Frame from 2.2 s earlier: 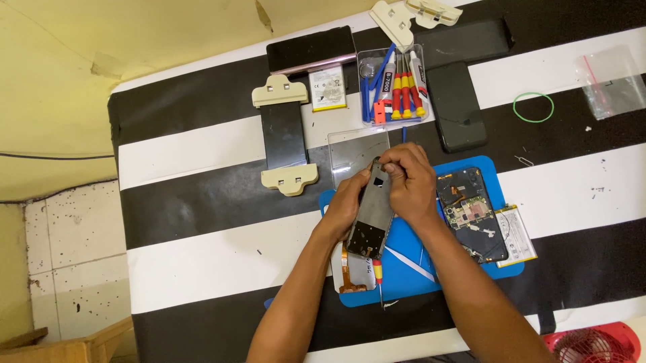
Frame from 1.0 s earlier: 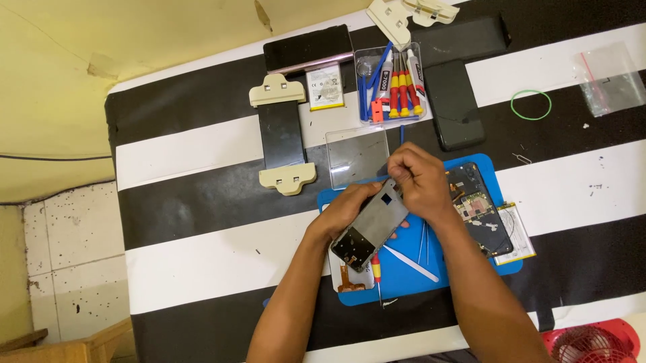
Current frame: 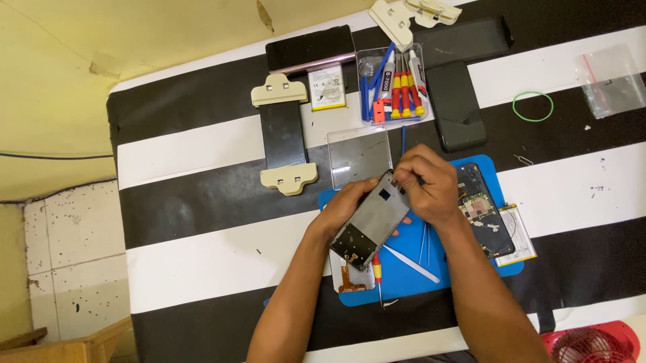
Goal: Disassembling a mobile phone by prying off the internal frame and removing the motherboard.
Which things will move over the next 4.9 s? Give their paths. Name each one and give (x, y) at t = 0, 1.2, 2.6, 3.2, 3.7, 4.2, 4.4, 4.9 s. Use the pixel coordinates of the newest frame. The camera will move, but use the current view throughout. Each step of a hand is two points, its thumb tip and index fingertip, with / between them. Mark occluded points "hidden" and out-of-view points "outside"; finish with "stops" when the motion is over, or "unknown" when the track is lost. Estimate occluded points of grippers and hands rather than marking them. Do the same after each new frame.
left hand: (383, 180)/(389, 182) (364, 170)/(383, 164) (365, 169)/(383, 170) stops
right hand: (395, 163)/(394, 179) (387, 164)/(381, 165) (383, 162)/(377, 171) stops

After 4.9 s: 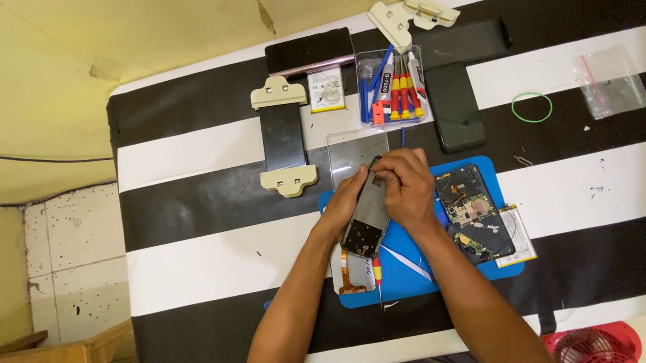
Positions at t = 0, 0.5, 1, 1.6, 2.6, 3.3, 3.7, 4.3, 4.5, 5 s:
left hand: (364, 165)/(383, 173) (365, 164)/(385, 172) (377, 174)/(388, 181) (371, 175)/(388, 180) (374, 176)/(389, 182) stops

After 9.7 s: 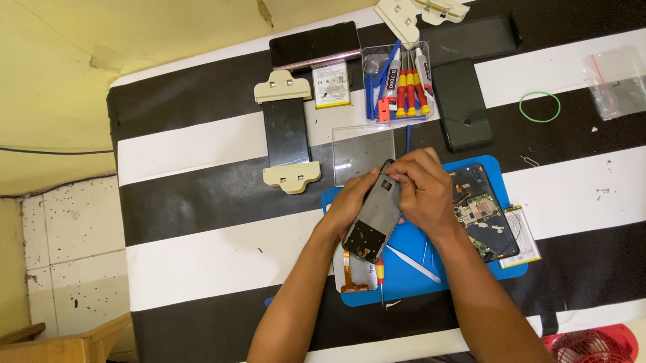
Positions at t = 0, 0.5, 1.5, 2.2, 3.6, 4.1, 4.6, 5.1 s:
right hand: (394, 163)/(385, 173) (394, 164)/(389, 175) (392, 164)/(388, 179) (393, 163)/(388, 178) (391, 169)/(384, 168) (390, 171)/(385, 166) (421, 156)/(411, 168) (391, 162)/(386, 161)

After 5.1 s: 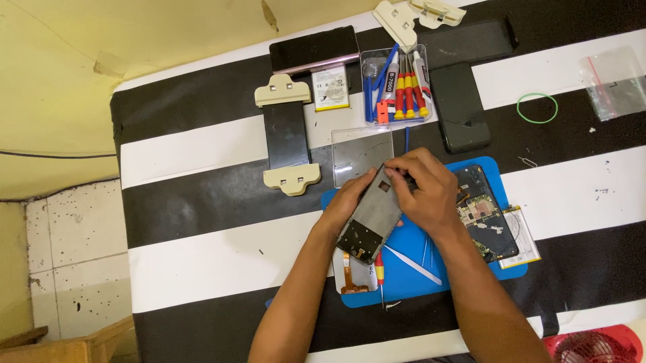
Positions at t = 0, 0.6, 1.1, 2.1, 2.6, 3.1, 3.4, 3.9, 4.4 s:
left hand: (382, 167)/(384, 175) (374, 167)/(385, 177) (374, 169)/(387, 180) (375, 166)/(386, 179) (374, 165)/(386, 184) stops
right hand: (389, 163)/(385, 163) (377, 181)/(380, 180) (379, 176)/(380, 177) (376, 178)/(373, 178) (377, 177)/(373, 176) (380, 171)/(375, 171) (374, 179)/(368, 178) stops

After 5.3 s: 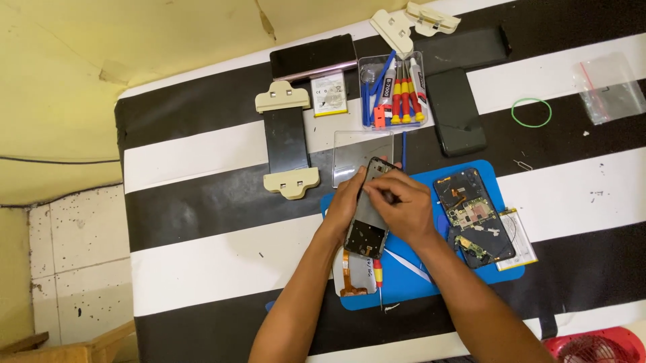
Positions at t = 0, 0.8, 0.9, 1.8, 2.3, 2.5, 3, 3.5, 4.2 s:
left hand: (365, 165)/(380, 185) (376, 160)/(373, 176) (368, 164)/(366, 178) (372, 157)/(367, 167) (367, 169)/(387, 182) (363, 165)/(379, 185) (366, 164)/(383, 177) (360, 161)/(378, 174) (365, 157)/(393, 155)
right hand: (369, 184)/(364, 184) (360, 198)/(356, 205) (362, 194)/(360, 199) (351, 213)/(349, 220) (375, 174)/(370, 174) (365, 192)/(361, 191) (365, 191)/(359, 194) (358, 209)/(355, 215) (425, 156)/(426, 167)

